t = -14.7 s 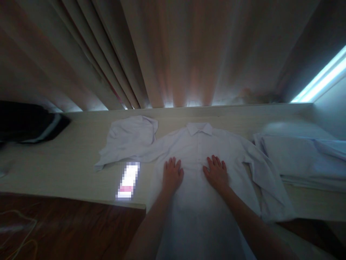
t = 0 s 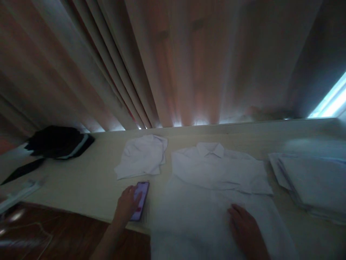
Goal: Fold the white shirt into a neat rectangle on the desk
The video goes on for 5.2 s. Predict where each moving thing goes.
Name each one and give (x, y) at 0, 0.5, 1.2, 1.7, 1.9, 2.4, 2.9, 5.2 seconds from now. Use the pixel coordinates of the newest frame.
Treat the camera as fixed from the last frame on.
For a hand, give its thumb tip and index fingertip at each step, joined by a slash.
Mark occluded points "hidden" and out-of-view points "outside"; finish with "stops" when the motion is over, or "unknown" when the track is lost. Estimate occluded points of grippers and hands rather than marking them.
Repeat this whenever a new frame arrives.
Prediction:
white collared shirt: (211, 209) (211, 209) (213, 201) (208, 202) (207, 199) (206, 198) (208, 199) (214, 259)
right hand: (233, 220)/(229, 211) (236, 219)/(231, 209) (262, 195)/(263, 186) (253, 189)/(253, 181) (244, 183)/(249, 180) (256, 172)/(255, 173) (243, 177)/(244, 169) unknown

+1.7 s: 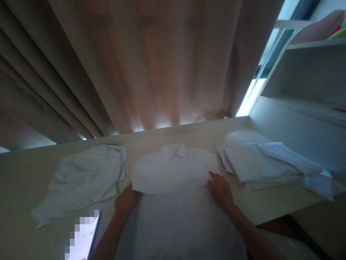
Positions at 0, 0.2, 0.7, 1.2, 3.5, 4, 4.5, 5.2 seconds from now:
white collared shirt: (177, 206) (176, 203) (175, 202) (177, 203) outside outside (172, 224) (177, 207)
left hand: (140, 189)/(136, 189) (139, 188)/(136, 187) (128, 186)/(130, 185) (147, 185)/(146, 175) unknown
right hand: (211, 181)/(210, 173) (204, 177)/(208, 173) (212, 165)/(211, 165) (203, 172)/(203, 164) outside outside (234, 168)/(232, 168) (193, 182)/(193, 172)

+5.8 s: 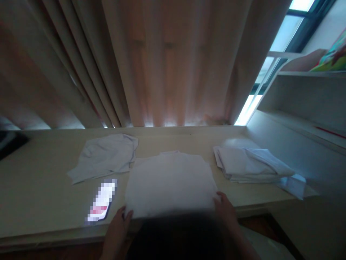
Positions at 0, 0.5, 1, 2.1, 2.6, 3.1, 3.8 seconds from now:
white collared shirt: (172, 186) (173, 229) (173, 228) (188, 229) (157, 232) (161, 231) (156, 236)
right hand: (215, 198)/(216, 193) (241, 241)/(238, 239) unknown

